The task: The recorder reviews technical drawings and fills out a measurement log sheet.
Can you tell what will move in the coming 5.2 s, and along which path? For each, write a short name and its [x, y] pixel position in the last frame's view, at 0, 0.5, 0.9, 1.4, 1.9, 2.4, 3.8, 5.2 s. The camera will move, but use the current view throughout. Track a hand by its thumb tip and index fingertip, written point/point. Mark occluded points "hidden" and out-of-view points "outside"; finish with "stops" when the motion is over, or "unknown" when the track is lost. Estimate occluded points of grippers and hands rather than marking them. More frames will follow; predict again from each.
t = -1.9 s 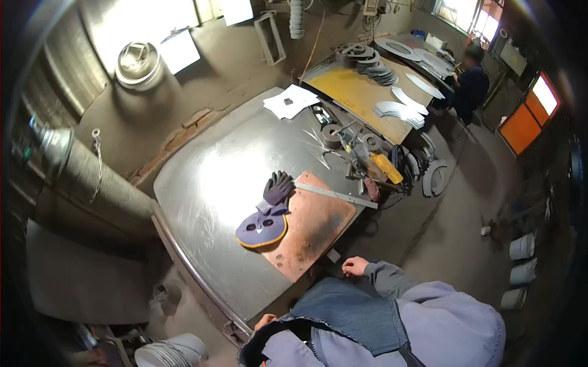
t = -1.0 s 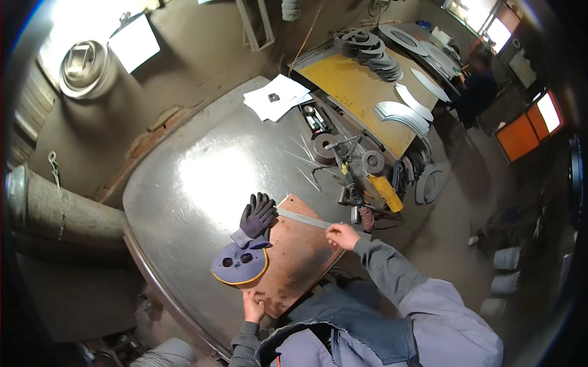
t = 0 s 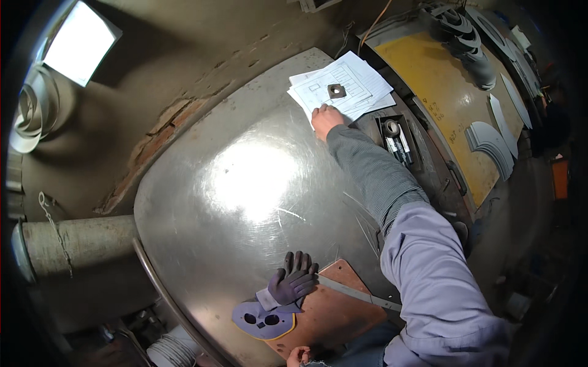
stack of technical drawings: [329, 94] [313, 112] [249, 231] [256, 264] [277, 339] [312, 343] [301, 343] [308, 349]
measurement log sheets: [361, 83] [349, 98] [279, 196] [269, 225] [312, 298] [345, 323] [330, 327] [326, 310]
square metal block with hole: [336, 91] [325, 107] [256, 223] [257, 252] [276, 321] [308, 332] [292, 336] [302, 337]
left hand: [303, 344]/[304, 341] [304, 314]/[308, 311] [244, 267]/[255, 262] [263, 279]/[256, 271] [281, 349]/[276, 334] [308, 360]/[299, 351] [282, 356]/[278, 353] outside
right hand: [321, 124]/[322, 112] [309, 146]/[309, 141] [260, 267]/[257, 259] [283, 200]/[287, 175] [332, 303]/[329, 293] [355, 298]/[359, 291] [386, 156]/[381, 151] [341, 321]/[335, 319]

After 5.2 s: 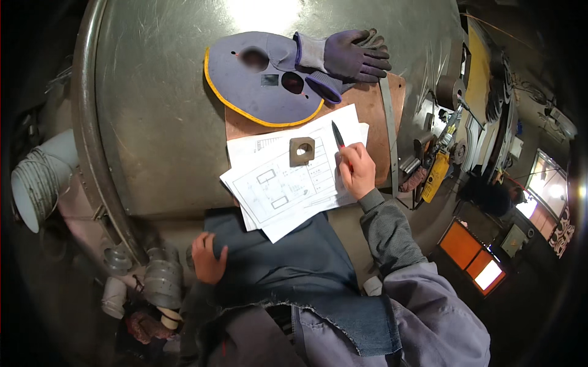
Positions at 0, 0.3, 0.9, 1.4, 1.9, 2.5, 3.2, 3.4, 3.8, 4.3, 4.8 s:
stack of technical drawings: [280, 188] [280, 188] [280, 188] [280, 188] [288, 187] [292, 203] [292, 194] [247, 199] [275, 206] [261, 209] [266, 177]
square metal block with hole: [301, 151] [301, 151] [301, 151] [297, 132] [341, 164] [351, 188] [356, 198] [358, 180] [371, 167] [331, 174] [317, 170]
red and black pen: [341, 143] [363, 145] [360, 158] [309, 113] [364, 159] [370, 185] [372, 195] [374, 180] [385, 178] [356, 174] [346, 161]
left hand: [223, 247]/[213, 235] [238, 241]/[221, 221] [235, 241]/[222, 238] [274, 203]/[265, 195] [272, 208]/[269, 200] [284, 213]/[272, 198] [266, 208]/[265, 198] [229, 223]/[224, 215] [274, 219]/[275, 210] [241, 229]/[228, 221] [222, 180]/[211, 162]
right hand: [344, 159]/[344, 150] [348, 159]/[344, 155] [345, 152]/[360, 150] [292, 122]/[310, 107] [345, 162]/[353, 153] [361, 180]/[356, 177] [365, 190]/[364, 184] [363, 176]/[367, 172] [377, 166]/[376, 159] [340, 175]/[349, 164] [331, 163]/[329, 161]

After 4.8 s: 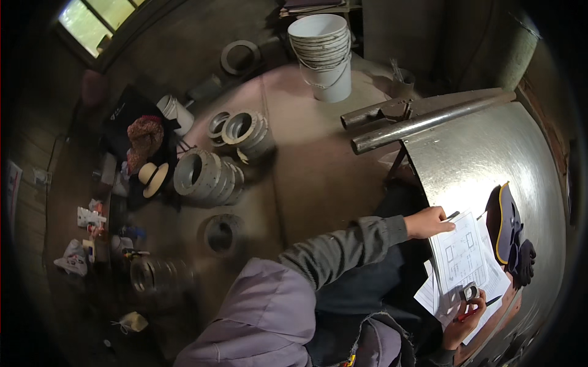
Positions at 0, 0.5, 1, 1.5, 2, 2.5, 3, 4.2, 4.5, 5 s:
stack of technical drawings: [459, 257] [459, 250] [452, 253] [452, 279] [470, 274] [460, 271] [435, 275] [433, 284] [436, 284] [438, 284]
square metal block with hole: [469, 293] [471, 291] [488, 315] stops
red and black pen: [478, 309] [477, 309] [485, 328] [487, 306] [476, 318] [476, 311] [471, 310] [469, 321] [466, 329] [462, 336]
left hand: [452, 223]/[444, 214] [443, 238]/[447, 224] [430, 243]/[434, 225] [426, 261]/[430, 251] [447, 249]/[451, 240] [430, 245]/[431, 245] [395, 250]/[397, 242] [396, 269]/[400, 250] [390, 274]/[393, 238] [390, 271]/[402, 234]
right hand: [465, 306]/[473, 299] [469, 301]/[476, 297] [482, 323]/[492, 320] [474, 299]/[480, 289] [470, 297]/[478, 290] [474, 296]/[479, 291] [458, 301]/[479, 292] [451, 315]/[458, 318] [448, 322]/[454, 328] [438, 332]/[446, 338]

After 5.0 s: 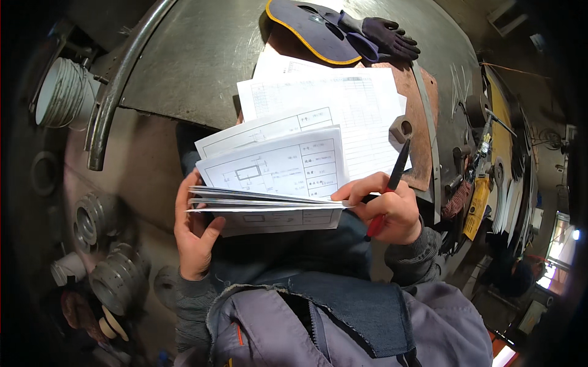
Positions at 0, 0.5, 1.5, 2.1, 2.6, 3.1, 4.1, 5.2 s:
stack of technical drawings: [271, 183] [273, 178] [280, 181] [286, 176] [286, 169] [284, 169] [278, 172] [279, 172]
red and black pen: [390, 188] [387, 167] [378, 143] [381, 129] [372, 141] [364, 139] [369, 189] [354, 134]
left hand: [223, 219]/[194, 175] [220, 221]/[220, 212] [217, 227]/[216, 228] [220, 240]/[217, 238] [215, 222]/[213, 227] [217, 223]/[213, 227] [218, 228]/[212, 216] [234, 249]/[229, 243]
right hand: [353, 212]/[369, 212] [358, 185]/[359, 170] [349, 150]/[361, 150] [352, 128]/[362, 127] [342, 155]/[357, 138] [339, 164]/[349, 145] [347, 220]/[360, 214] [330, 166]/[338, 140]

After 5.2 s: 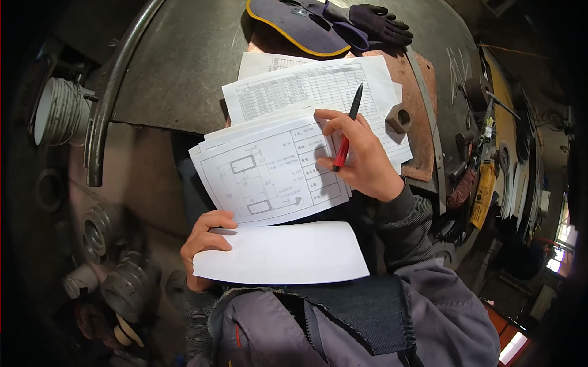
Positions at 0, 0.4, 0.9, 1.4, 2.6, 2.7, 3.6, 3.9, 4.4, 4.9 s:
stack of technical drawings: [271, 174] [272, 174] [271, 174] [274, 173] [271, 179] [272, 179] [272, 188] stops
red and black pen: [347, 128] [345, 124] [339, 112] [339, 114] [358, 116] [358, 117] [357, 116] [353, 118] stops
left hand: [232, 255]/[228, 249] [221, 247]/[220, 244] [222, 244]/[221, 243] [217, 241]/[220, 239] [212, 250]/[216, 244] [213, 256]/[217, 241] [234, 226]/[231, 214] [230, 221]/[225, 211] [225, 215]/[213, 191] [203, 193]/[209, 194]
right hand: [325, 163]/[330, 136] [327, 161]/[329, 135] [331, 156]/[326, 126] [330, 156]/[326, 130] [326, 134]/[333, 112] [328, 136]/[334, 113] [327, 131]/[334, 111] [324, 131]/[329, 117] [327, 124]/[327, 111] [328, 121]/[325, 109]

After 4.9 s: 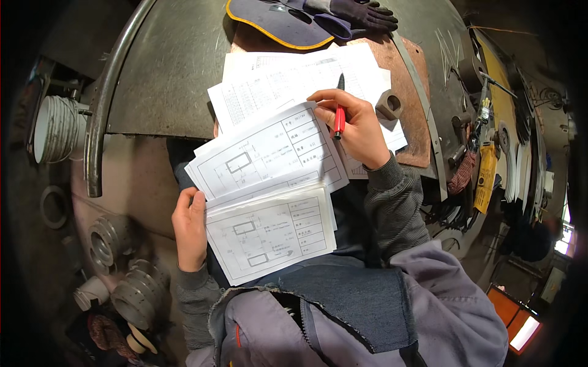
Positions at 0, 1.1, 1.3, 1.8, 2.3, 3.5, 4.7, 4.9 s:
stack of technical drawings: [268, 182] [269, 184] [268, 184] [269, 188] [270, 191] [274, 192] [273, 192] [274, 186]
red and black pen: [340, 107] [356, 120] [364, 134] [392, 162] [374, 170] [366, 134] [375, 158] [372, 160]
left hand: [199, 195]/[204, 196] [211, 194]/[215, 198] [215, 196]/[217, 199] [219, 204]/[214, 196] [221, 209]/[199, 197] [222, 234]/[236, 222] [225, 222]/[224, 211] [228, 229]/[228, 222]
right hand: [316, 113]/[311, 101] [323, 132]/[331, 126] [332, 144]/[336, 135] [354, 162]/[353, 150] [348, 193]/[350, 185] [333, 145]/[339, 131] [338, 179]/[343, 169] [338, 182]/[344, 169]

